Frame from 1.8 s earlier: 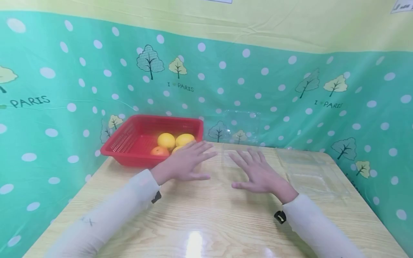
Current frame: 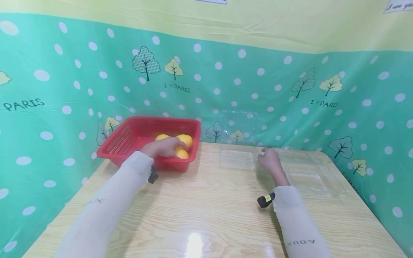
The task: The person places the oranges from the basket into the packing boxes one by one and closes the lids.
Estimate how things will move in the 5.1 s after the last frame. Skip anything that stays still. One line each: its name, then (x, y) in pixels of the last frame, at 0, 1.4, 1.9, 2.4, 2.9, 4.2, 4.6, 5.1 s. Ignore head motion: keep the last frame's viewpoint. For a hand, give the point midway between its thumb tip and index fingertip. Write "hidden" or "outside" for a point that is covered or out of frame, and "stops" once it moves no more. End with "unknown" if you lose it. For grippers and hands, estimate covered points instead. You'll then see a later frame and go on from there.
yellow orange: (182, 153) (183, 153) (183, 149) (183, 142) (192, 132) (222, 140) (230, 146) (232, 150)
left hand: (182, 154) (184, 155) (183, 151) (185, 146) (195, 134) (224, 142) (232, 149) (234, 151)

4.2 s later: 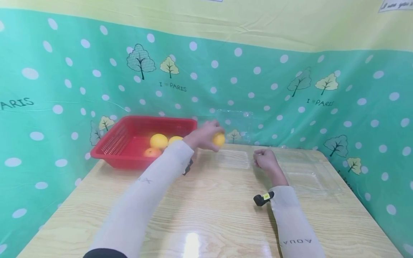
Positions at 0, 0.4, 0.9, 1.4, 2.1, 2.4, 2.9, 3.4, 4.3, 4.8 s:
yellow orange: (218, 140) (226, 146) (229, 149) (228, 151) stops
left hand: (220, 142) (229, 148) (231, 150) (230, 152) (229, 149) (223, 144) (197, 132) (184, 138) unknown

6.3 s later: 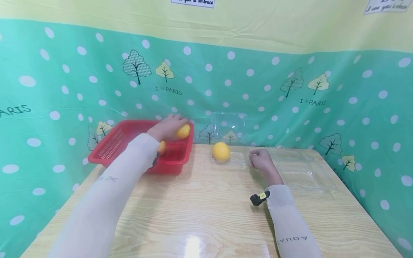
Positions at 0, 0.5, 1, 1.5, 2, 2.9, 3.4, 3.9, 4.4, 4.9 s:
yellow orange: (183, 131) (196, 129) (212, 134) (228, 142) (239, 148) (242, 154) (242, 156) stops
left hand: (184, 131) (196, 130) (212, 134) (228, 141) (238, 147) (245, 155) (245, 157) (244, 159) (242, 156) (231, 138)

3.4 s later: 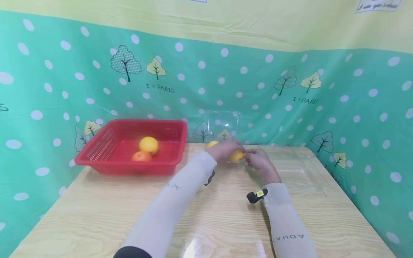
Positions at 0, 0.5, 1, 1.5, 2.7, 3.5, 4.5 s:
left hand: (239, 156) (238, 158) (236, 155) (224, 137) (202, 130) (206, 120) (207, 133)
right hand: (243, 155) (243, 155) (244, 155) (244, 154) (243, 154) (244, 154) (247, 140)

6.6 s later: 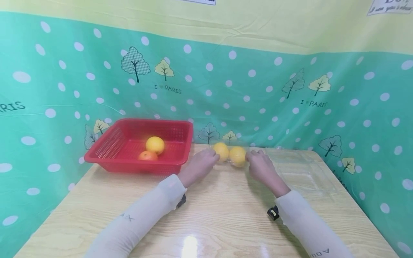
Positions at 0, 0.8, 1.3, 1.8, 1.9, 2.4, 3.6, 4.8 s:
yellow orange: (221, 152) (221, 152) (221, 152) (221, 152) (221, 152) (220, 151) (212, 144) (212, 145)
yellow orange: (237, 156) (237, 156) (237, 156) (237, 156) (237, 156) (236, 157) (226, 149) (227, 150)
clear plastic clamshell box: (229, 155) (228, 155) (228, 155) (228, 156) (228, 156) (228, 155) (219, 147) (220, 147)
left hand: (214, 163) (211, 164) (211, 163) (212, 164) (213, 163) (221, 160) (209, 151) (209, 150)
right hand: (249, 163) (245, 164) (245, 164) (243, 165) (243, 163) (238, 159) (228, 151) (278, 144)

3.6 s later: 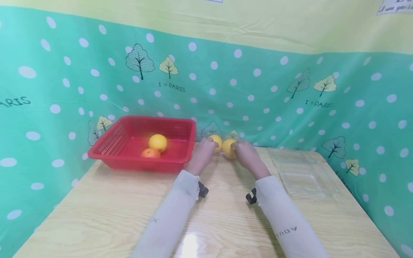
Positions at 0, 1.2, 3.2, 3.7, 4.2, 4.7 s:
right hand: (231, 150) (282, 144) unknown

